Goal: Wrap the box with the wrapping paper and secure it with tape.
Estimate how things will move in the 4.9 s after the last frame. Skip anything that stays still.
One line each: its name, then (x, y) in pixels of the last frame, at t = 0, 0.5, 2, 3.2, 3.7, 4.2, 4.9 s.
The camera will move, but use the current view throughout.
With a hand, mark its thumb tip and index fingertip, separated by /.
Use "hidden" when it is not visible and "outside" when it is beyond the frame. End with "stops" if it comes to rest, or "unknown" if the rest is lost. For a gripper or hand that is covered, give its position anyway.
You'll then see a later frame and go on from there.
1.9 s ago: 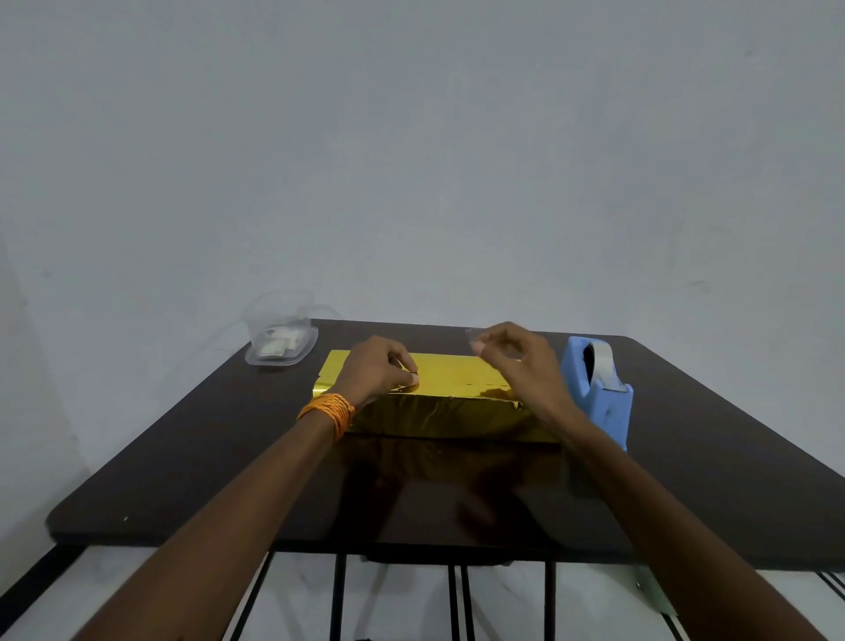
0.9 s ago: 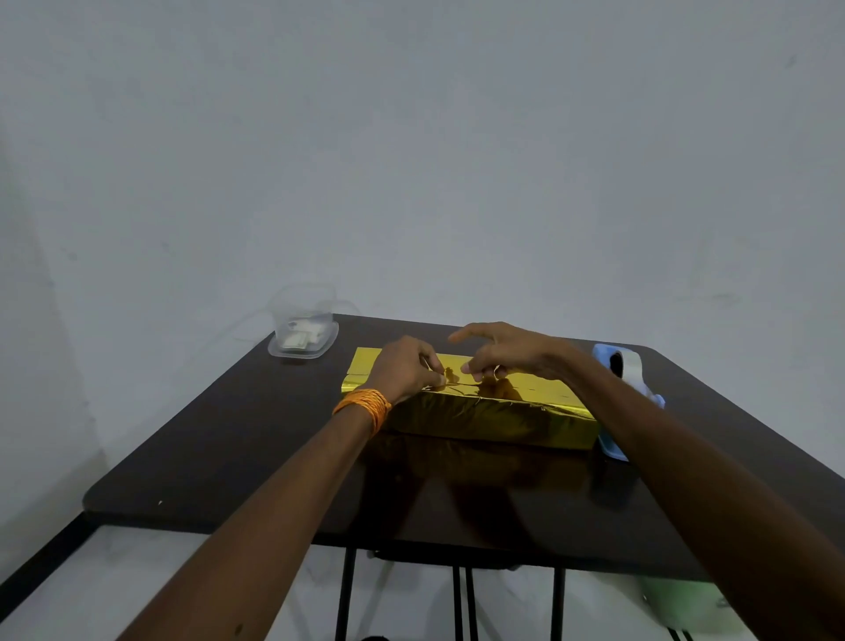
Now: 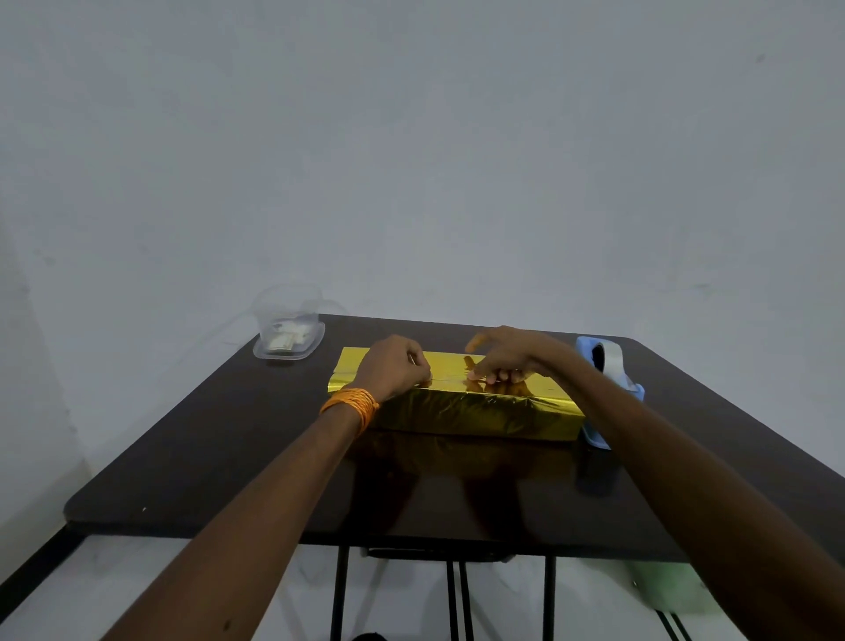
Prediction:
piece of clear tape: hidden hidden hidden (625, 401) (586, 365) (517, 364) (502, 382)
left hand: (430, 371)/(425, 375) (444, 379)/(425, 375) (627, 411)/(596, 397) (625, 409)/(602, 395) (523, 344)/(538, 345) (490, 374)/(482, 372) (491, 374)/(484, 371)
right hand: (471, 373)/(468, 352) (470, 377)/(471, 351) (622, 376)/(624, 389) (631, 406)/(642, 425) (593, 381)/(586, 360) (517, 360)/(506, 331) (503, 378)/(487, 343)

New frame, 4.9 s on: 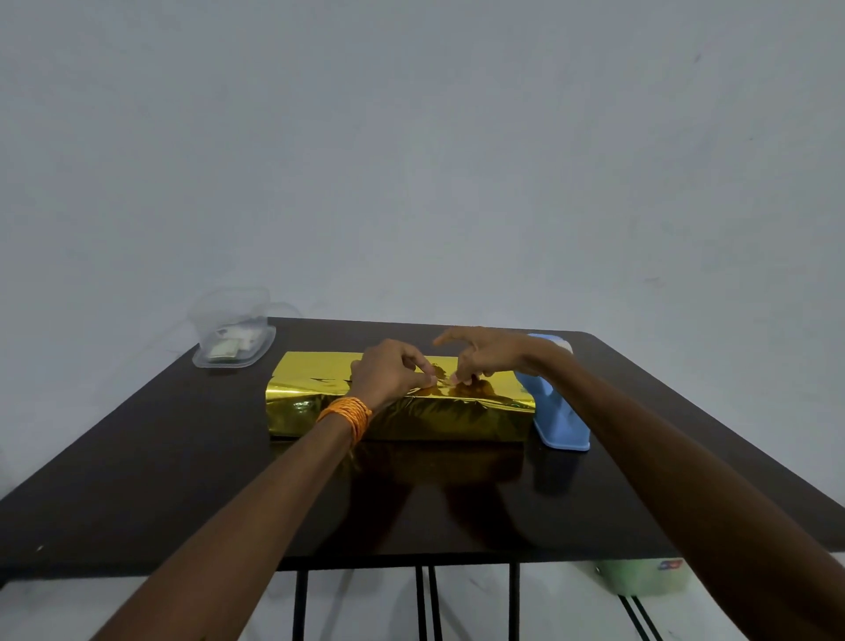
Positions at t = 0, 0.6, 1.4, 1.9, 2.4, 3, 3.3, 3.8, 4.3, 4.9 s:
piece of clear tape: hidden hidden hidden hidden hidden hidden (589, 424) (430, 363) (362, 343) (346, 367)
left hand: (439, 376)/(432, 373) (446, 369)/(428, 372) (458, 370)/(453, 366) (575, 408)/(548, 398) (573, 409)/(550, 397) (569, 405)/(550, 390) (568, 409)/(548, 395) (340, 351)/(337, 349) (340, 376)/(328, 372) (341, 377)/(330, 371)
right hand: (451, 380)/(437, 343) (479, 375)/(479, 355) (557, 354)/(557, 371) (570, 379)/(581, 389) (568, 363)/(576, 372) (576, 396)/(584, 412) (587, 425)/(594, 438) (428, 365)/(422, 348) (365, 342)/(364, 318) (343, 367)/(337, 334)

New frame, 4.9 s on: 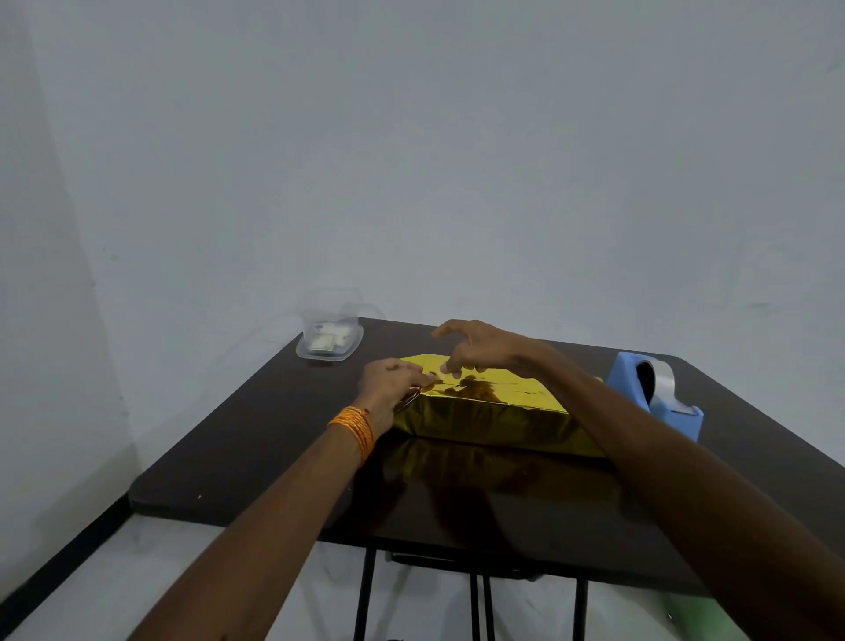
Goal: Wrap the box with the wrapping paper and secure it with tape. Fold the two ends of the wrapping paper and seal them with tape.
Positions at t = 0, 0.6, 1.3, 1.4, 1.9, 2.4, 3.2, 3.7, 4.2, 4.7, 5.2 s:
box wrapped in gold foil paper: (491, 404) (492, 405) (508, 407) (510, 407) (513, 409) (506, 402) (483, 404) (518, 340) (520, 346) (524, 356) (516, 354)
left hand: (436, 379)/(426, 372) (432, 379)/(424, 373) (442, 379)/(422, 370) (438, 379)/(423, 370) (425, 377)/(422, 375) (453, 343)/(442, 333) (440, 336)/(448, 379) (466, 297)/(465, 314) (511, 327)/(485, 310) (525, 364)/(492, 315) (500, 306)/(451, 268)
right hand: (441, 370)/(434, 338) (443, 379)/(446, 338) (465, 381)/(459, 349) (469, 380)/(462, 352) (471, 378)/(470, 355) (489, 386)/(493, 382) (508, 443)/(515, 371) (559, 323)/(540, 328) (563, 308)/(544, 329) (516, 309)/(545, 295) (537, 338)/(574, 284)

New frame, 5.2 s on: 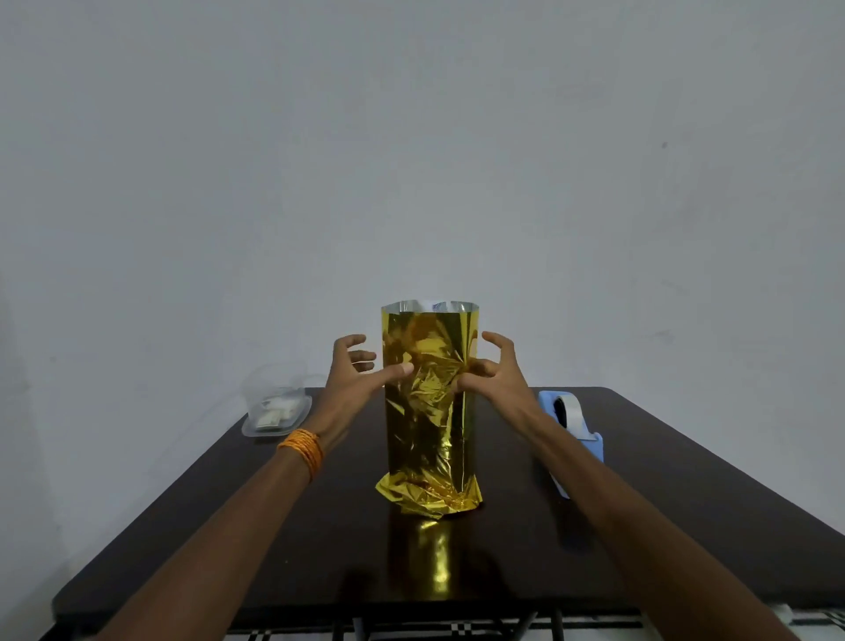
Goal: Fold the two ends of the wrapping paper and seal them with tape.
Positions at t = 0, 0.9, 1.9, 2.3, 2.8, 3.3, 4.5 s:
box wrapped in gold foil paper: (430, 407) (431, 411) (431, 411) (431, 411) (431, 411) (431, 411) (431, 428)
piece of clear tape: hidden hidden hidden hidden (595, 480) (558, 371) (453, 332)
left hand: (411, 367)/(371, 337) (408, 343)/(407, 366) (583, 462)/(564, 444) (585, 463)/(565, 451) (581, 465)/(564, 448) (526, 349)/(533, 330) (426, 356)/(441, 348)
right hand: (448, 391)/(479, 339) (513, 370)/(517, 355) (571, 421)/(581, 430) (586, 441)/(592, 448) (601, 482)/(618, 484) (557, 368)/(556, 369) (458, 326)/(446, 304)

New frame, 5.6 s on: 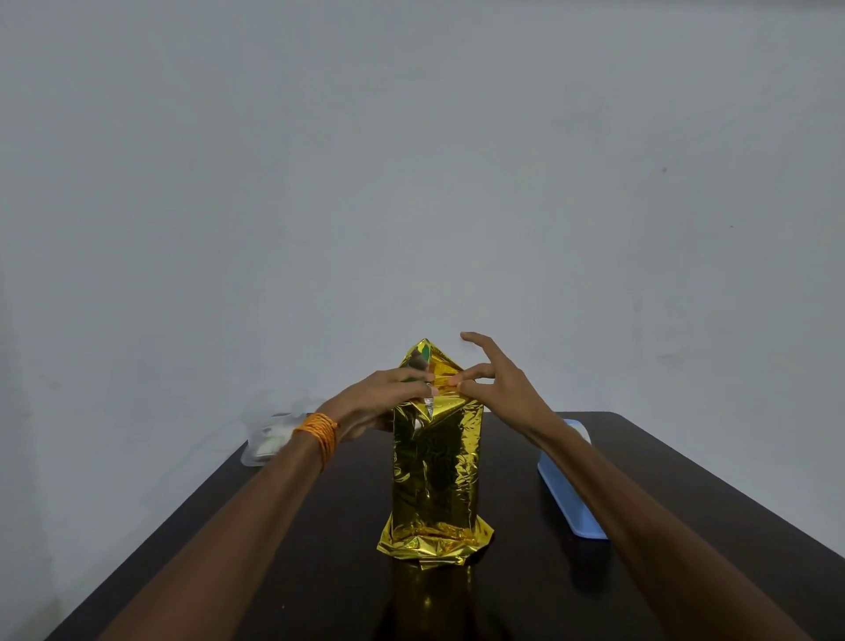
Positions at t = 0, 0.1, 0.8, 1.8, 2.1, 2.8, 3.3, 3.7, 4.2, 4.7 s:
piece of clear tape: (450, 382) (452, 382) (440, 378) (430, 383) (429, 382) hidden hidden hidden hidden hidden
left hand: (437, 389)/(437, 376) (440, 390)/(437, 376) (437, 386)/(433, 372) (439, 390)/(429, 374) (439, 389)/(434, 375) (437, 388)/(436, 374) (436, 359)/(432, 357) (422, 384)/(406, 342) (474, 316)/(457, 295) (578, 448)/(576, 443)
right hand: (456, 380)/(461, 336) (455, 380)/(459, 337) (440, 375)/(421, 323) (431, 382)/(408, 333) (429, 377)/(436, 337) (442, 379)/(450, 358) (437, 385)/(453, 362) (438, 384)/(456, 363) (500, 352)/(506, 353) (620, 444)/(626, 460)

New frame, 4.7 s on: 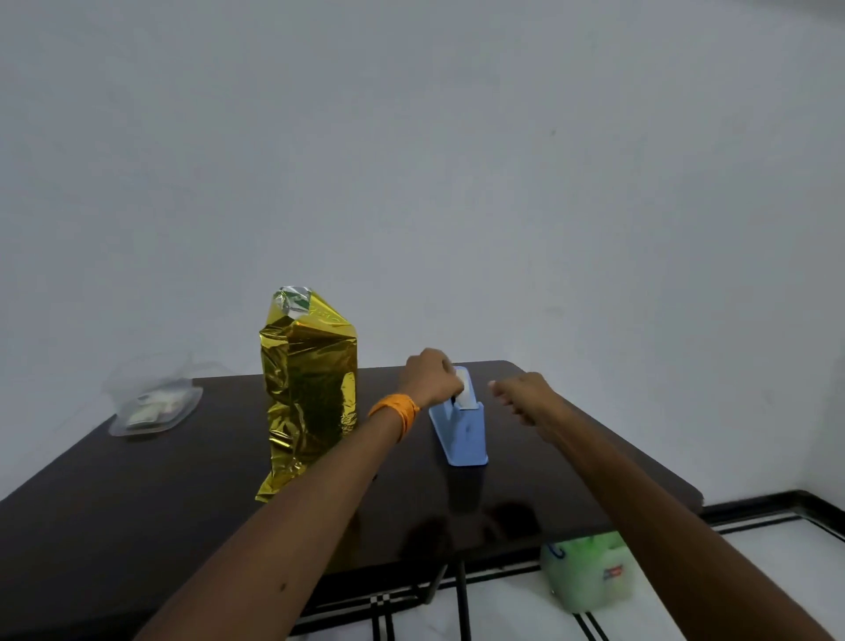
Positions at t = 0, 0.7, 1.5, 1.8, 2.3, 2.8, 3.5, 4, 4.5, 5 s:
piece of clear tape: hidden hidden hidden (482, 440) (461, 350) (336, 309) (340, 312) stops
left hand: (454, 390)/(454, 386) (474, 429)/(452, 427) (472, 432)/(446, 426) (473, 432)/(449, 428) (429, 359)/(441, 348) (286, 285)/(318, 283) (252, 271)/(269, 268) (277, 324)/(289, 324) (280, 265)/(283, 285) (294, 266)/(294, 243)
right hand: (492, 384)/(496, 397) (461, 390)/(469, 398) (471, 422)/(475, 432) (487, 439)/(496, 448) (460, 346)/(462, 336) (337, 305)/(327, 289) (342, 303)/(330, 295) stops

